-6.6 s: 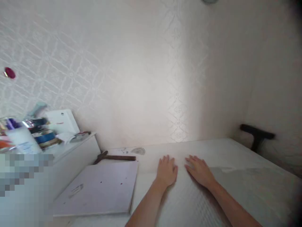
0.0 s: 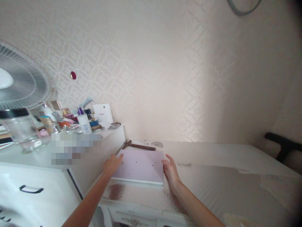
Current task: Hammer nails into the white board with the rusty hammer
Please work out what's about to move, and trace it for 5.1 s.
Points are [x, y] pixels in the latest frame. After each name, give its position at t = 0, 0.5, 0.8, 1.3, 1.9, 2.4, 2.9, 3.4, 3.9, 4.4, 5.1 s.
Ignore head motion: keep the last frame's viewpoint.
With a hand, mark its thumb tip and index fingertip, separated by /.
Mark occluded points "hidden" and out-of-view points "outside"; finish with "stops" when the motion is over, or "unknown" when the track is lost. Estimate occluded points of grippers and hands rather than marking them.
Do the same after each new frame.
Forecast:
white board: [141, 165] [165, 167] [186, 168] [202, 166] [199, 164] stops
left hand: [122, 155]/[116, 158] [142, 155]/[137, 156] [160, 154]/[154, 153] [174, 154]/[168, 154] [164, 152]/[164, 152] [158, 154]/[159, 153] [159, 156]/[159, 155] [167, 158]/[166, 164] [167, 160]/[167, 164] [156, 147]/[156, 150] [144, 144]/[143, 144]
right hand: [163, 161]/[166, 155] [191, 162]/[191, 156] [216, 163]/[214, 160] [232, 162]/[229, 161] [209, 158]/[208, 151] [199, 158]/[197, 155] [202, 158]/[199, 156] [216, 161]/[221, 155] [212, 158]/[215, 153] [211, 159]/[212, 155] [208, 159]/[206, 156]

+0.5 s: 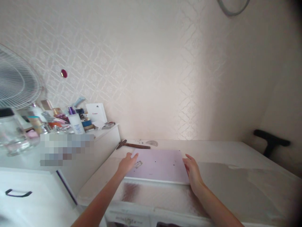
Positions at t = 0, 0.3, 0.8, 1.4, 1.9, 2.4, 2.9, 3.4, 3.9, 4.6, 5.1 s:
white board: [159, 165] [179, 166] [194, 163] [191, 162] stops
left hand: [136, 154]/[131, 155] [154, 152]/[149, 152] [168, 152]/[163, 152] [159, 151]/[158, 151] [153, 152]/[154, 151] [153, 155]/[154, 154] [162, 156]/[160, 162] [161, 158]/[161, 162] [151, 146]/[150, 149] [139, 143]/[138, 143] [138, 143]/[138, 143]
right hand: [184, 160]/[184, 154] [207, 160]/[206, 157] [223, 159]/[220, 158] [201, 155]/[201, 149] [192, 155]/[190, 153] [195, 156]/[192, 153] [208, 157]/[213, 152] [204, 155]/[208, 151] [204, 157]/[204, 152] [200, 156]/[198, 153] [200, 156]/[199, 153]

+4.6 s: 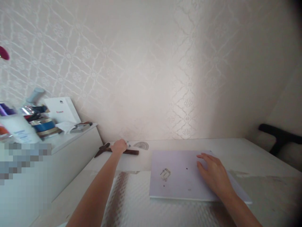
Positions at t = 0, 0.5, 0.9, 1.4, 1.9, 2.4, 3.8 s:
rusty hammer: [116, 151] [116, 151] [116, 151] [116, 151] [116, 151] [114, 151] [216, 176]
left hand: [126, 146]/[125, 146] [125, 146]/[125, 146] [136, 144]/[136, 144] [172, 166]/[174, 168] [132, 143]/[126, 143] [129, 148]/[118, 146] [199, 171]/[198, 170]
right hand: [200, 162]/[198, 157] [200, 162]/[198, 157] [201, 161]/[198, 156] [199, 161]/[196, 156] [199, 161]/[195, 156] [197, 162]/[192, 157] [202, 154]/[200, 159]

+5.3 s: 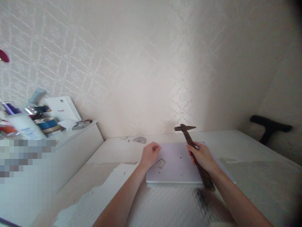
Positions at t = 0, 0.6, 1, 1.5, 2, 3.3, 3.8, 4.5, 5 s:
rusty hammer: [194, 151] [191, 154] [190, 154] [185, 154] [179, 148] [175, 148] stops
left hand: [160, 148]/[161, 149] [160, 150]/[161, 149] [159, 151]/[161, 150] [158, 152]/[157, 148] [157, 152]/[155, 146] [158, 153]/[154, 143] stops
right hand: [186, 145]/[186, 146] [183, 149]/[183, 148] [183, 150]/[182, 148] [182, 155]/[178, 147] [181, 152]/[176, 143] [183, 154]/[174, 144] stops

